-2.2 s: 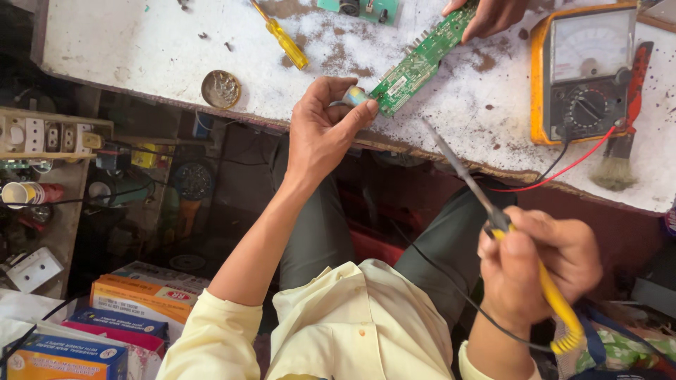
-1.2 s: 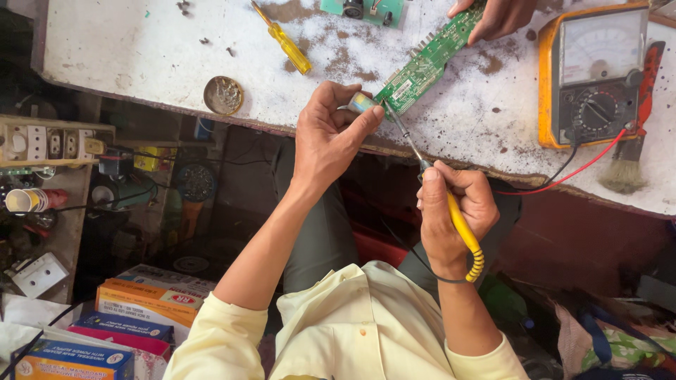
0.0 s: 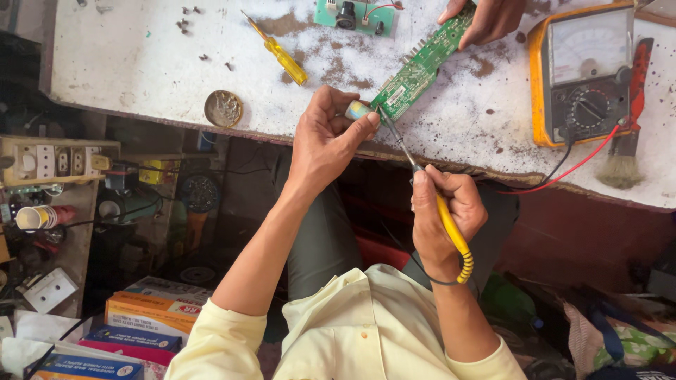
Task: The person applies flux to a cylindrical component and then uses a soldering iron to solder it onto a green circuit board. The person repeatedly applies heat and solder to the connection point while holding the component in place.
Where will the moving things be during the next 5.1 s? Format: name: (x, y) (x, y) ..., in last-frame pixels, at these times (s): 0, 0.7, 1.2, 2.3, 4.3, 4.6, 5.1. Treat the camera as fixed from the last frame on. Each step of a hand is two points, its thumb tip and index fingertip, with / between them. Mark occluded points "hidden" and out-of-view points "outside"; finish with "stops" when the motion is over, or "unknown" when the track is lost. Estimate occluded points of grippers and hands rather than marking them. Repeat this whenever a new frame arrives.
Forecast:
yellow-handled soldering iron: (421, 174) (421, 178) (423, 176) (422, 175) (548, 204) (479, 209) (296, 164)
small cylindrical solder spool: (358, 111) (356, 116) (356, 115) (356, 114) hidden (221, 238) (136, 114)
left hand: (373, 118)/(358, 102) (370, 122)/(357, 109) (371, 122)/(357, 110) (373, 120)/(357, 109) (210, 272)/(208, 268) (234, 236)/(214, 222) (163, 118)/(114, 86)
right hand: (420, 176)/(425, 174) (420, 183)/(426, 179) (421, 180)/(427, 178) (423, 180)/(430, 180) (577, 207)/(565, 207) (494, 202)/(489, 199) (299, 174)/(304, 157)

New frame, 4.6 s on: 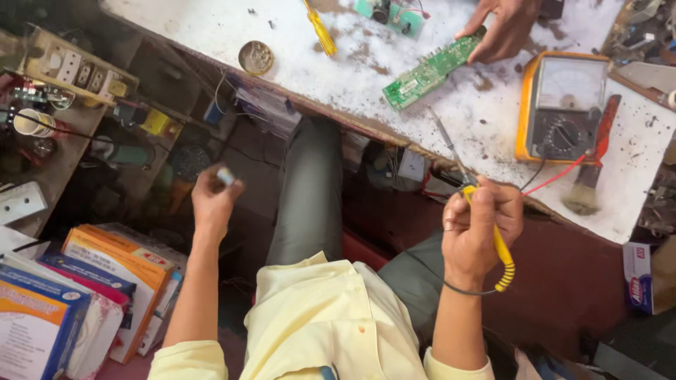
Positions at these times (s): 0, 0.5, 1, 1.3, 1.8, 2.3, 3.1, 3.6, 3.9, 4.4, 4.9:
yellow-handled soldering iron: (470, 191) (333, 104) (275, 69) (264, 66) (258, 66) (317, 79) (442, 164) (424, 157) (437, 177) (409, 196) (430, 219)
small cylindrical solder spool: (225, 176) (210, 22) (210, 16) (210, 16) (211, 18) (215, 14) (373, 75) (378, 78) (366, 101) (370, 197) (390, 227)
left hand: (237, 177)/(223, 160) (230, 34)/outside (228, 27)/outside (229, 28)/outside (229, 32)/outside (235, 32)/outside (389, 87)/(378, 49) (394, 90)/(384, 55) (368, 119)/(369, 80) (368, 212)/(369, 185) (385, 242)/(397, 215)
right hand: (485, 187)/(480, 185) (334, 111)/(342, 100) (275, 74)/(277, 62) (264, 72)/(265, 59) (258, 70)/(260, 58) (321, 82)/(323, 72) (451, 169)/(455, 164) (432, 164)/(436, 159) (443, 185)/(443, 171) (384, 208)/(394, 196) (416, 228)/(414, 225)

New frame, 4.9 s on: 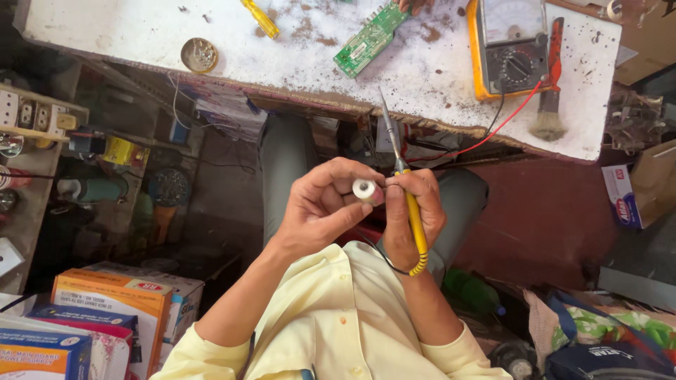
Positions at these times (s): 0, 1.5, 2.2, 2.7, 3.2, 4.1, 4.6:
yellow-handled soldering iron: (405, 172) (398, 140) (383, 119) (378, 121) (378, 125) (380, 129) (384, 130)
small cylindrical solder spool: (367, 190) (326, 58) (325, 56) (327, 57) (325, 64) (330, 70) (331, 70)
left hand: (366, 206)/(369, 176) (334, 44)/(327, 47) (335, 42)/(326, 46) (338, 43)/(336, 46) (334, 53)/(338, 51) (333, 57)/(336, 57) (335, 56)/(338, 60)
right hand: (393, 185)/(391, 183) (406, 144)/(409, 134) (391, 122)/(390, 115) (383, 126)/(384, 117) (384, 130)/(383, 122) (385, 133)/(384, 125) (394, 133)/(392, 127)

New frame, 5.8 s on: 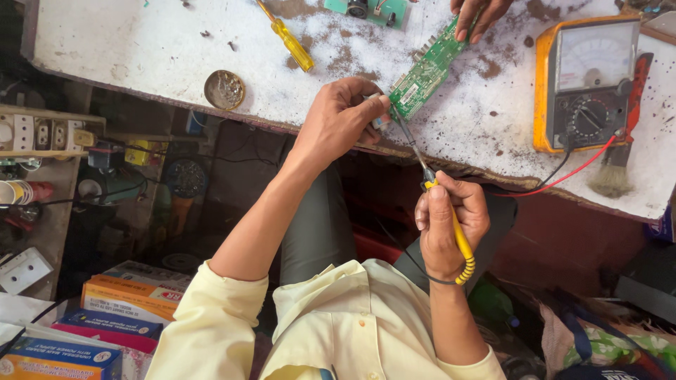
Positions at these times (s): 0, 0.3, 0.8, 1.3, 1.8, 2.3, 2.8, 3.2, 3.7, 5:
yellow-handled soldering iron: (431, 182) (430, 180) (428, 180) (426, 180) (424, 181) (424, 181) (489, 228) outside (458, 211) (435, 172)
left hand: (385, 98)/(385, 97) (384, 95)/(384, 98) (385, 96)/(384, 101) (384, 98)/(383, 102) (384, 96)/(383, 99) (384, 98)/(383, 101) (371, 102)/(371, 95) (375, 105)/(374, 105) (379, 96)/(370, 107) (379, 97)/(381, 94)
right hand: (438, 191)/(439, 180) (437, 187)/(437, 177) (438, 185)/(436, 177) (434, 186)/(433, 177) (431, 186)/(429, 178) (431, 187)/(429, 180) (513, 232)/(504, 224) outside (469, 216)/(471, 215) (443, 173)/(445, 172)

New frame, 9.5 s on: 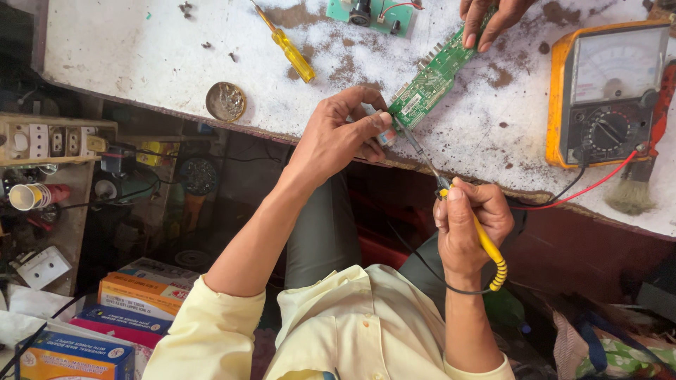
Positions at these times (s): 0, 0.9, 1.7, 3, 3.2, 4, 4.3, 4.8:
yellow-handled soldering iron: (445, 190) (440, 190) (439, 190) (520, 229) (501, 225) (500, 219) (485, 214) (457, 196)
small cylindrical solder spool: (379, 125) (379, 126) (379, 126) (248, 243) (265, 230) (376, 142) (384, 133) (383, 134)
left hand: (385, 115)/(387, 106) (384, 115)/(385, 105) (385, 115)/(386, 106) (245, 235)/(237, 227) (235, 246)/(230, 241) (377, 143)/(370, 127) (388, 125)/(380, 120) (388, 124)/(379, 126)
right hand: (456, 191)/(456, 192) (448, 192)/(451, 190) (448, 191)/(449, 190) (545, 234)/(531, 231) (521, 232)/(514, 227) (514, 227)/(516, 220) (499, 220)/(500, 213) (467, 200)/(468, 197)

